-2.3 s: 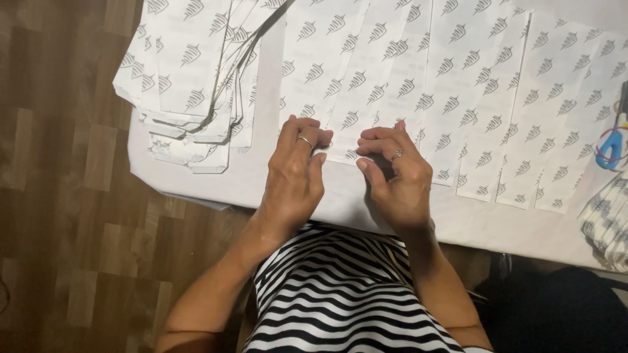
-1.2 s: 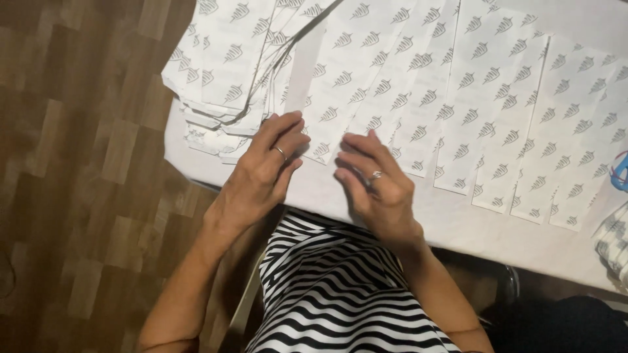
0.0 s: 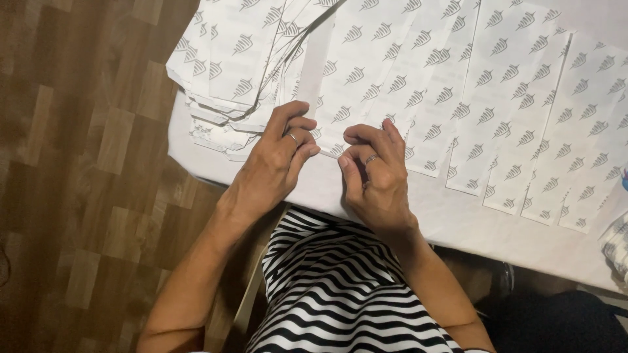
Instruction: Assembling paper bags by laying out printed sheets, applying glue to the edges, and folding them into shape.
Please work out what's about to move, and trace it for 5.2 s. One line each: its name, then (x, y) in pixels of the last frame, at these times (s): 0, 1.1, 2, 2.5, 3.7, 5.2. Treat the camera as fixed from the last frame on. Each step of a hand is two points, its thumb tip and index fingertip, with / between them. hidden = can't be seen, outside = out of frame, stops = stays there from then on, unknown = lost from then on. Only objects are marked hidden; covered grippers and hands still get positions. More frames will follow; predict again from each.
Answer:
gathered batch of printed paper bags: (476, 108) (476, 108) (476, 108) (476, 108) (505, 93) (503, 98)
tapered leaf-print paper bag: (353, 69) (356, 68) (365, 65) (373, 57) hidden hidden
left hand: (318, 145)/(307, 150) (326, 144)/(311, 124) (324, 137)/(311, 122) (325, 138)/(323, 129) (516, 151)/(469, 94) (541, 127)/(484, 81)
right hand: (338, 154)/(344, 164) (338, 154)/(344, 149) (344, 152)/(352, 150) (369, 161)/(366, 160) (489, 182)/(565, 151) (514, 146)/(567, 111)

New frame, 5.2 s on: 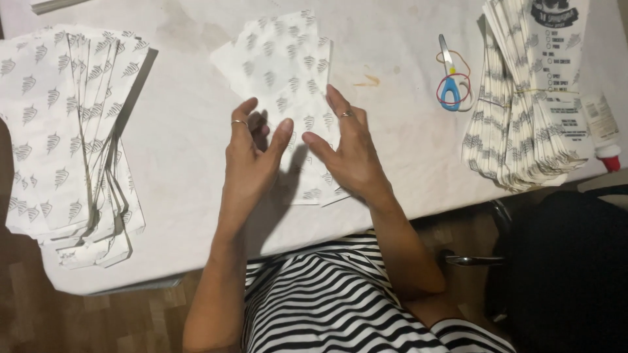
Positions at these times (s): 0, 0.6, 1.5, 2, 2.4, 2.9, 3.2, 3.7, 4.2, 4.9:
gathered batch of printed paper bags: (292, 103) (302, 113) (302, 113) (302, 113) (299, 115) (291, 105) (262, 107) (254, 114) (270, 118) (310, 164)
left hand: (291, 123)/(253, 105) (277, 148)/(240, 121) (290, 252)/(291, 246) (269, 260)/(278, 257) (280, 148)/(254, 124) (290, 143)/(271, 116) (277, 131)/(252, 140) (280, 133)/(250, 119) (302, 138)/(276, 119) (266, 181)/(230, 136)
right hand: (306, 139)/(333, 91) (346, 139)/(357, 109) (367, 227)/(364, 229) (416, 219)/(403, 224) (325, 141)/(346, 116) (310, 127)/(319, 80) (301, 133)/(288, 90) (329, 128)/(325, 126) (334, 164)/(355, 126) (369, 167)/(386, 142)

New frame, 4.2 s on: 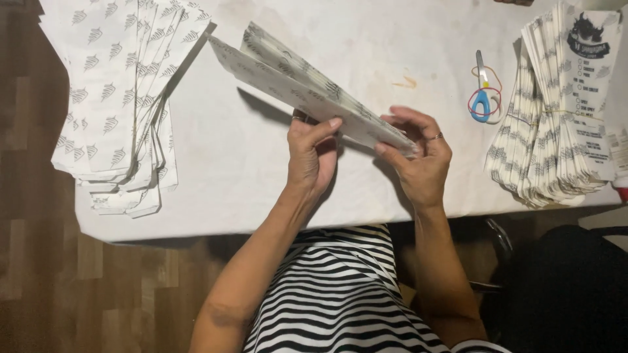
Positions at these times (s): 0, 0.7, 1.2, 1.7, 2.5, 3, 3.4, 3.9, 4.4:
gathered batch of printed paper bags: (314, 96) (343, 146) (340, 151) (342, 151) (341, 167) (347, 201) (314, 198) (276, 184) (319, 195)
left hand: (346, 115)/(322, 96) (303, 152)/(279, 103) (309, 154)/(286, 120) (310, 155)/(287, 126) (293, 168)/(289, 130) (466, 282)/(451, 260) (428, 277)/(419, 270) (384, 235)/(381, 233) (305, 148)/(304, 156)
right hand: (369, 146)/(395, 112) (400, 156)/(420, 133) (439, 163)/(443, 158) (444, 156)/(447, 153) (439, 177)/(446, 168) (436, 268)/(477, 269) (417, 262)/(447, 247) (374, 224)/(376, 221) (403, 175)/(405, 173)

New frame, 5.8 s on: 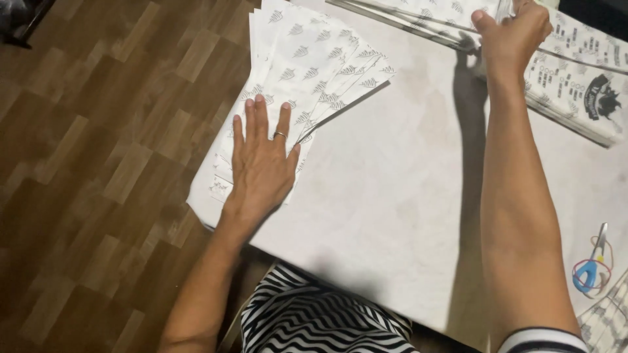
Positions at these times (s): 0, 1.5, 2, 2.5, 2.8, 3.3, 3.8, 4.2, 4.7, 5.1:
fanned pile of printed paper bags: (289, 88) (322, 131) stops
tapered leaf-print paper bag: hidden (503, 223) (505, 250) (504, 250) (505, 249) (552, 253) (559, 256) stops
tapered leaf-print paper bag: hidden (420, 186) (420, 186) (420, 186) (420, 186) (458, 193) (499, 246) (499, 253) (506, 256) (513, 260)
left hand: (296, 146)/(284, 104) (465, 310)/(473, 293) (473, 342)/(472, 332) (474, 332)/(472, 326) (472, 333)/(473, 329) (443, 281)/(464, 266) (463, 337)/(463, 317) (467, 343)/(466, 329) (474, 337)/(469, 330) (469, 330)/(476, 314)
right hand: (477, 15)/(525, 22) (478, 315)/(485, 297) (471, 341)/(479, 334) (486, 338)/(485, 336) (479, 336)/(482, 321) (532, 324)/(535, 311) (468, 338)/(479, 324) (457, 339)/(470, 330) (469, 338)/(476, 335) (485, 339)/(485, 338)

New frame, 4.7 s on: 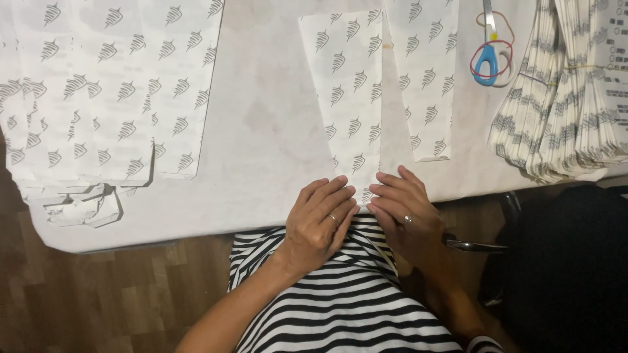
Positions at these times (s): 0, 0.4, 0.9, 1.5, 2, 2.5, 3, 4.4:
tapered leaf-print paper bag: (425, 71) (425, 71) (445, 58) stops
tapered leaf-print paper bag: (347, 106) (350, 106) (379, 64) (384, 64) (394, 66) stops
tapered leaf-print paper bag: hidden hidden (188, 77) (188, 77) (260, 84) (315, 106) (319, 106) (339, 51)
left hand: (362, 205)/(357, 201) (356, 201)/(358, 182) (389, 164)/(393, 136) (387, 160)/(388, 134) (237, 184)/(243, 146) (320, 206)/(318, 190) (329, 214)/(324, 209) (371, 106)/(371, 67)
right hand: (366, 208)/(370, 201) (381, 199)/(380, 198) (438, 149)/(442, 132) (433, 152)/(442, 135) (416, 160)/(422, 149) (325, 221)/(326, 203) (334, 214)/(336, 209) (393, 163)/(395, 149)

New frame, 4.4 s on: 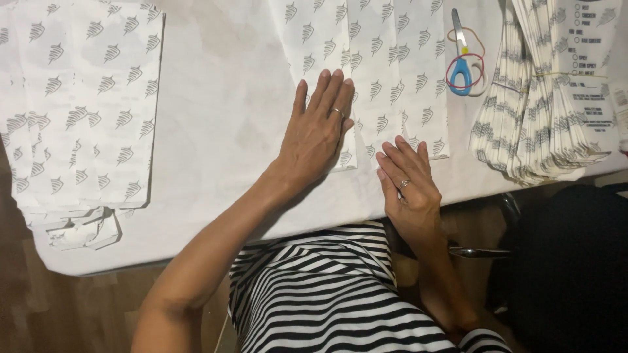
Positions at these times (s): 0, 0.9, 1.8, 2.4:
fanned pile of printed paper bags: (78, 113) (51, 125) (63, 140) (63, 140)
tapered leaf-print paper bag: (319, 69) (313, 86) stops
tapered leaf-print paper bag: hidden (103, 95) (266, 88) (268, 94)
left hand: (353, 118)/(350, 82) (115, 151)/(121, 119) (307, 129)/(265, 98) (288, 182)/(285, 166)
right hand: (378, 171)/(378, 157) (371, 173)/(370, 161) (339, 185)/(339, 163) (302, 176)/(299, 168)

